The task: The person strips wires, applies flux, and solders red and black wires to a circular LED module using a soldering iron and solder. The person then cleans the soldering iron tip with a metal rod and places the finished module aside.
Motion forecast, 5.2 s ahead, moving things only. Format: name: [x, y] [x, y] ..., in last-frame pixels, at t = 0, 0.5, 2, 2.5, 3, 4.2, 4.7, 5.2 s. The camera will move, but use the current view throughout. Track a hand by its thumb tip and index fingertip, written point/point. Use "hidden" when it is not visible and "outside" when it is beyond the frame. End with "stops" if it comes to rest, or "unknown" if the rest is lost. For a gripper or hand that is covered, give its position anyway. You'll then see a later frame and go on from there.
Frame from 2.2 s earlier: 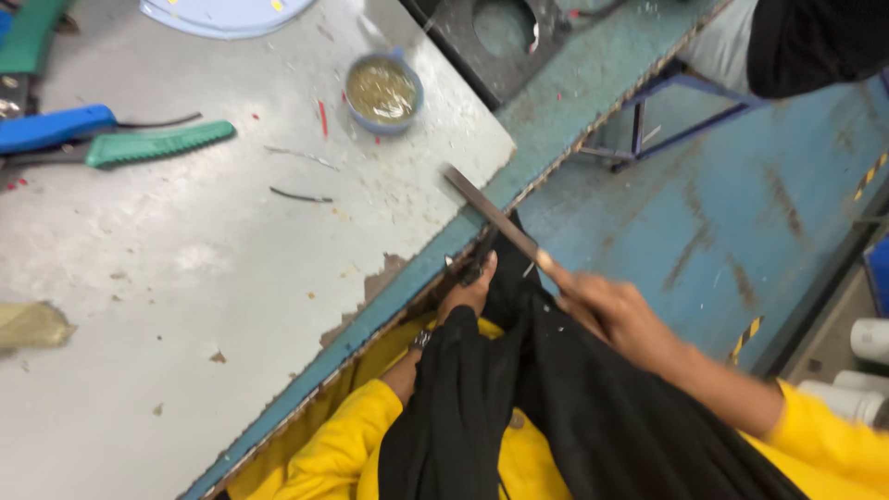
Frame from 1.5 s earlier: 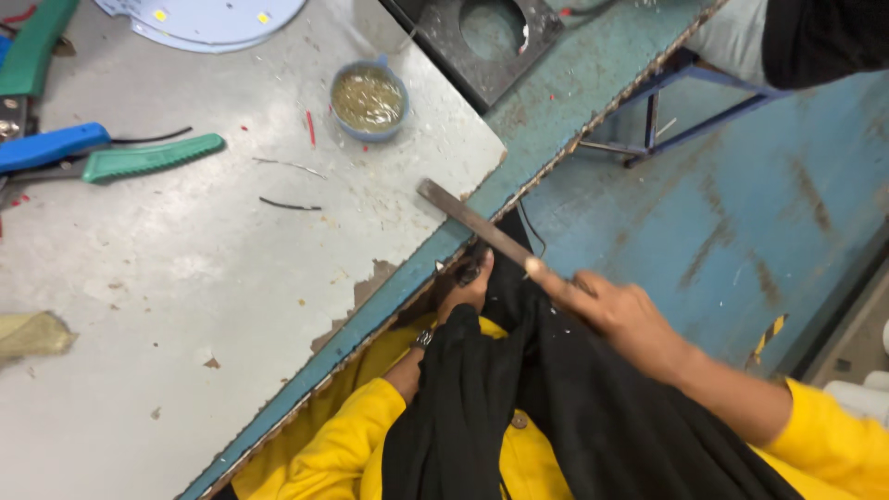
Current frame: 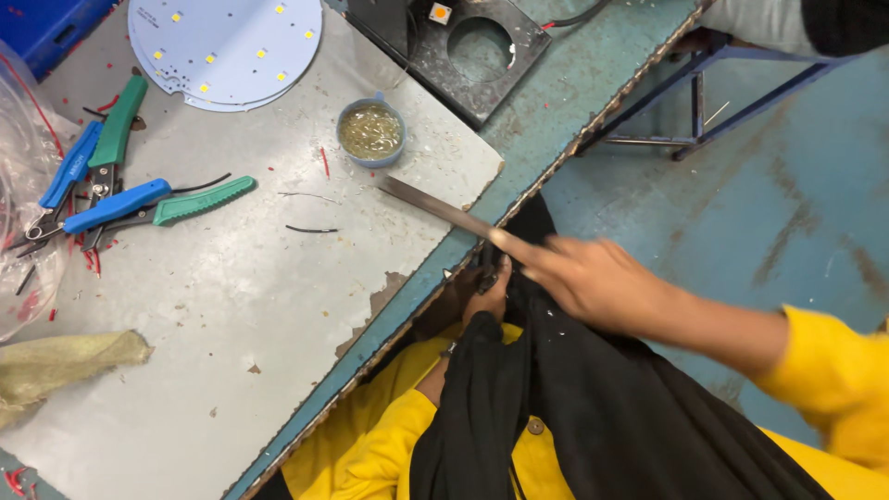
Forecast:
flat metal file: [456, 217] [605, 246] hidden hidden hidden hidden hidden hidden
blue-handled soldering iron: [486, 267] [477, 279] [556, 165] [484, 235] [500, 238] [577, 196] [727, 153] [690, 148]
left hand: [508, 251]/[506, 262] [510, 263]/[493, 288] [581, 194]/[572, 197] [523, 250]/[514, 257] [535, 253]/[526, 258] [631, 207]/[626, 216] [551, 314]/[571, 291] [426, 387]/[412, 374]
right hand: [533, 278]/[498, 230] [616, 291]/[618, 251] [603, 162]/[605, 198] outside outside [590, 274]/[621, 205] [799, 153]/[751, 148] [705, 124]/[696, 137]

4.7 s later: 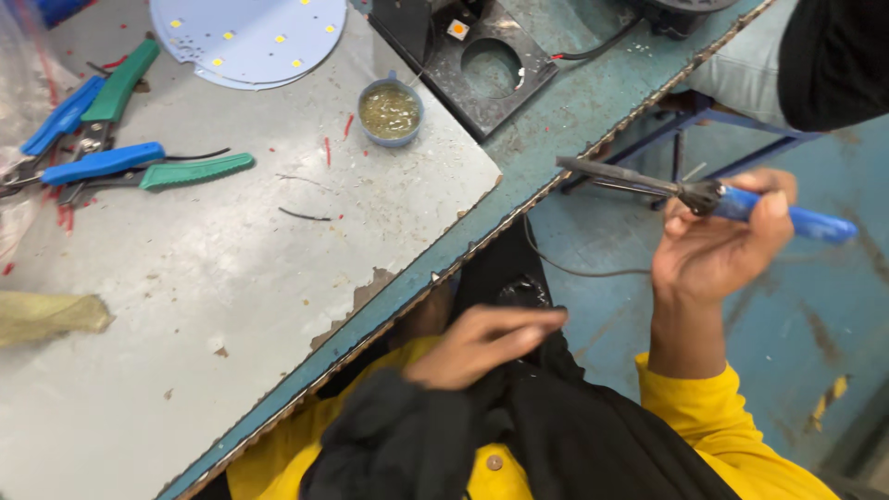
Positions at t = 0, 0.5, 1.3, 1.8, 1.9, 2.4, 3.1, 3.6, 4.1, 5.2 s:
blue-handled soldering iron: [708, 199] [668, 185] [693, 174] [709, 148] [694, 149] [616, 131] [508, 189] [497, 190] [505, 173] [471, 150]
left hand: [530, 335]/[551, 315] [391, 403]/[379, 389] [396, 394]/[385, 388] [372, 384]/[362, 383] [365, 375]/[355, 377] [268, 415]/[260, 438] [324, 339]/[284, 315] [320, 339]/[280, 315] [319, 339]/[280, 312] [322, 333]/[291, 311]
right hand: [773, 206]/[731, 197] [691, 169]/[681, 181] [735, 162]/[714, 166] [749, 137]/[710, 148] [733, 135]/[699, 151] [677, 111]/[634, 126] [530, 169]/[530, 169] [522, 169]/[522, 169] [530, 154]/[529, 158] [493, 136]/[495, 134]

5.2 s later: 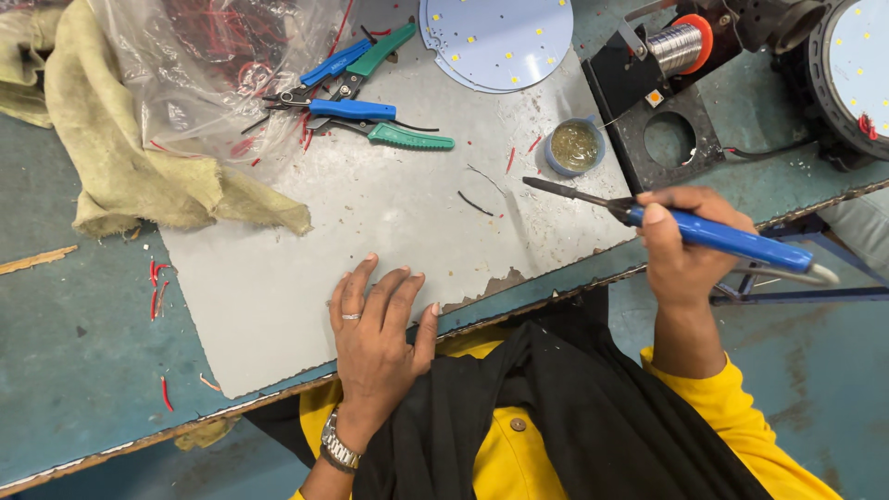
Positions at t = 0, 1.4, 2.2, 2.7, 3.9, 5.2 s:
blue-handled soldering iron: [650, 218] [693, 212] hidden hidden [789, 77] hidden
stack of round white LED boards: [496, 33] [496, 33] [496, 33] [496, 33] outside [433, 239]
left hand: [431, 306]/[417, 279] [421, 310]/[407, 283] [420, 310]/[408, 293] [427, 290]/[417, 263] outside [278, 97]/[275, 67]
right hand: [648, 204]/[646, 200] [710, 198]/[687, 211] outside/[868, 149] unknown

